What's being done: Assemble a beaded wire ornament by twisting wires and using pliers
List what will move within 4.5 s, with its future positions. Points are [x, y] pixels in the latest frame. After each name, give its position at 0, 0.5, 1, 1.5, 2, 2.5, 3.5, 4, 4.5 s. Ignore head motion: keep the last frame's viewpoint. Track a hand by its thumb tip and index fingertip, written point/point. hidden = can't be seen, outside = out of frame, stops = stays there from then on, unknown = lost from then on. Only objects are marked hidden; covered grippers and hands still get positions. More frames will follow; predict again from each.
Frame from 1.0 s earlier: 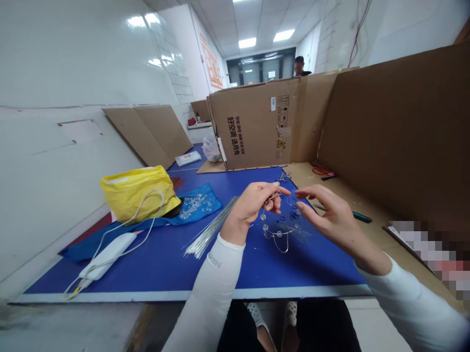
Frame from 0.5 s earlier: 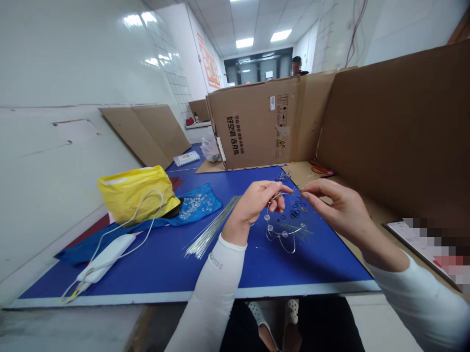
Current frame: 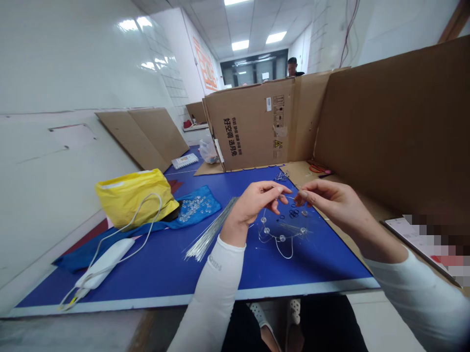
green-handled pliers: hidden hidden hidden hidden hidden [333, 210] [318, 207] [314, 201] [312, 202]
left hand: [287, 188]/[291, 193] [295, 197]/[292, 200] [291, 189]/[292, 201] [290, 193]/[291, 200] [296, 200]/[293, 203] [288, 193]/[285, 197] [277, 187]/[275, 192] [278, 189]/[276, 195] [280, 189]/[278, 195]
right hand: [296, 192]/[298, 199] [295, 197]/[295, 203] [300, 196]/[300, 201] [299, 197]/[299, 203] [297, 198]/[297, 206] [339, 217]/[346, 215] [320, 216]/[312, 205] [313, 209]/[312, 202] [309, 208]/[310, 203]

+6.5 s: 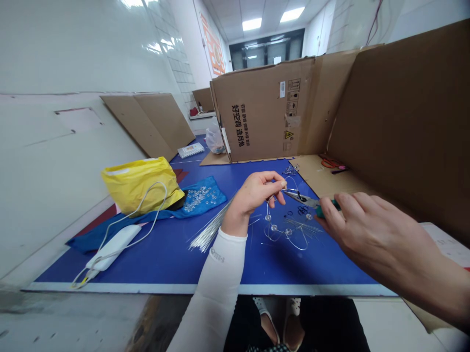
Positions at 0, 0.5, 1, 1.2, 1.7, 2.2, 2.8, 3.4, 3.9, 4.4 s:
green-handled pliers: [318, 205] [326, 210] [348, 205] [339, 210] [354, 211] [380, 214] stops
left hand: [287, 183]/[285, 189] [288, 185]/[286, 190] [292, 187]/[288, 193] [293, 189]/[290, 194] [296, 190]/[291, 194] [284, 187]/[282, 185] [282, 185]/[281, 183] [281, 184]/[281, 186] [281, 183]/[281, 184] [285, 177]/[284, 182]
right hand: [338, 217]/[335, 223] [329, 223]/[334, 219] [342, 206]/[348, 211] [332, 211]/[338, 214] [295, 186]/[298, 194] [291, 182]/[295, 189] [298, 175]/[302, 181] [288, 183]/[292, 190] [286, 188]/[289, 193] [289, 182]/[293, 187]

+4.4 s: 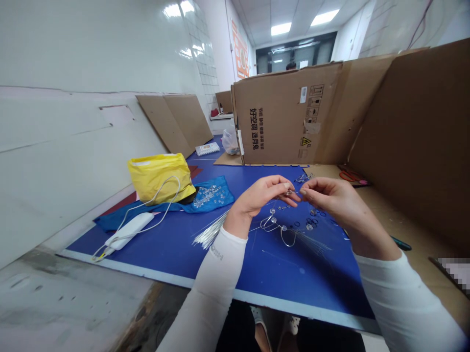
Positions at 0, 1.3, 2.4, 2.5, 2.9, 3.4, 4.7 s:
beaded wire ornament: [289, 217] [289, 211] [287, 212] [286, 212] [282, 208] stops
left hand: [295, 186]/[293, 191] [287, 175]/[287, 187] [302, 192]/[296, 193] [300, 189]/[294, 190] [292, 181]/[286, 183] [295, 181]/[289, 182] [290, 183]/[297, 181]
right hand: [298, 191]/[302, 197] [305, 183]/[310, 190] [300, 187]/[303, 192] [304, 183]/[305, 192] [298, 192]/[297, 195] [295, 192]/[298, 195] [299, 186]/[302, 191]

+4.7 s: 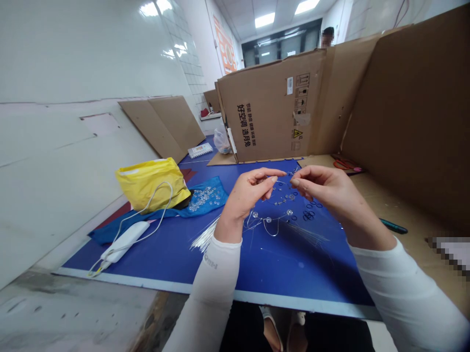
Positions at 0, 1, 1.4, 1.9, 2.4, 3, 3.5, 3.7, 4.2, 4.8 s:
left hand: [280, 178]/[287, 176] [279, 177]/[277, 177] [280, 180]/[279, 180] [279, 180]/[276, 182] [279, 180]/[274, 181] stops
right hand: [288, 181]/[293, 186] [288, 188]/[286, 194] [286, 188]/[286, 195] [286, 188]/[285, 195] [286, 192]/[285, 196] [289, 189]/[285, 194] stops

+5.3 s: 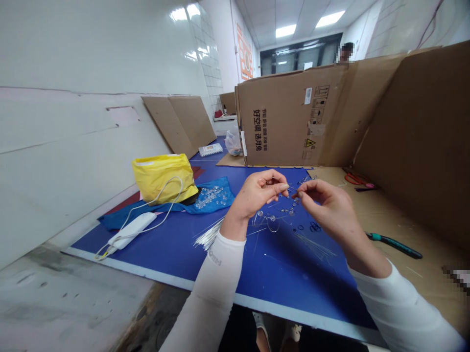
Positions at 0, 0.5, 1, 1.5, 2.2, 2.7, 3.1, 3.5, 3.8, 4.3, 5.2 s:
beaded wire ornament: [276, 208] [277, 207] [283, 209] [285, 210] [283, 206] [284, 212] [290, 215] [290, 216] [290, 216] [290, 216] [300, 220]
left hand: [296, 186]/[285, 187] [297, 186]/[286, 187] [299, 189]/[295, 192] [300, 187]/[295, 191] [294, 184]/[289, 185] [304, 187]/[296, 189] [294, 182]/[293, 183] [295, 181]/[288, 188] [296, 180]/[288, 188] [296, 180]/[286, 188] [301, 179]/[298, 190]
right hand: [299, 193]/[298, 193] [300, 194]/[298, 197] [304, 192]/[303, 199] [308, 191]/[307, 197] [309, 186]/[305, 191] [301, 192]/[298, 195] [308, 183]/[307, 183] [308, 182]/[309, 184] [308, 181]/[310, 186] [306, 182]/[307, 188] [321, 180]/[322, 186]

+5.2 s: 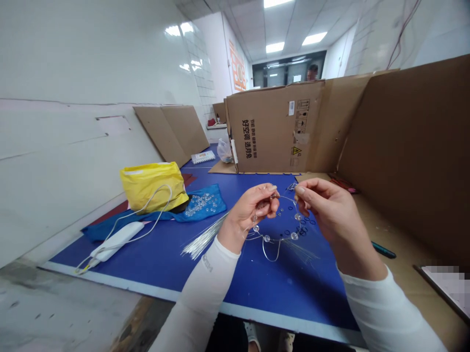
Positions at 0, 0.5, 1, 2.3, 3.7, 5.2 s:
beaded wire ornament: [278, 225] [287, 230] [283, 234] [287, 240] [281, 237] [278, 237]
left hand: [279, 186]/[277, 197] [287, 186]/[284, 198] [282, 191]/[280, 202] [295, 197]/[289, 204] [294, 196]/[285, 205] [290, 192]/[284, 206]
right hand: [294, 187]/[298, 193] [299, 189]/[299, 185] [297, 191]/[296, 185] [298, 191]/[299, 190] [291, 196]/[292, 196] [293, 198]/[294, 199]

